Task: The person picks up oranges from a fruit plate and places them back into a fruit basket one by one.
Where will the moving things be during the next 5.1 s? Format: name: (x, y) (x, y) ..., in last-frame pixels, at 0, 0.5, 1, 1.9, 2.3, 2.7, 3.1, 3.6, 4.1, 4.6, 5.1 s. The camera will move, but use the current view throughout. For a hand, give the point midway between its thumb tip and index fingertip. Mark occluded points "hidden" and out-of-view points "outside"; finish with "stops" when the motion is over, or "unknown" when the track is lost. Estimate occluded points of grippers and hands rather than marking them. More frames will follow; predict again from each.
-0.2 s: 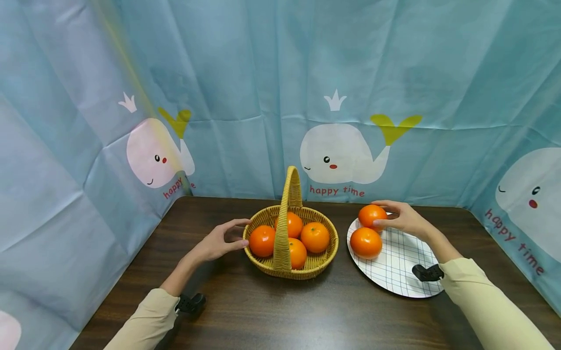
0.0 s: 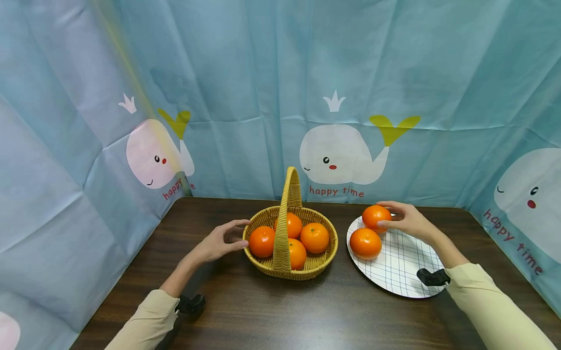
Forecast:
orange: (377, 218) (387, 220) (378, 216) (347, 204) (330, 205) (318, 205) (313, 209) stops
right hand: (374, 214) (385, 217) (378, 213) (345, 202) (327, 202) (314, 204) (307, 208) (317, 207) (337, 209) (354, 217) (364, 225)

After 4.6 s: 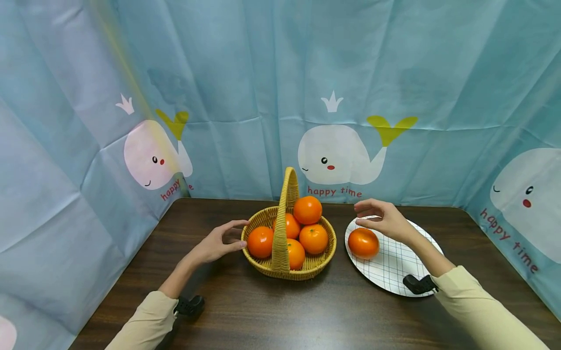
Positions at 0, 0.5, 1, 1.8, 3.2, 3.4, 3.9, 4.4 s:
orange: (363, 243) (363, 243) (363, 243) (364, 236) (330, 225) (324, 231) (316, 240) (314, 247)
right hand: (352, 217) (362, 225) (360, 238) (361, 234) (329, 226) (323, 231) (315, 242) (311, 249)

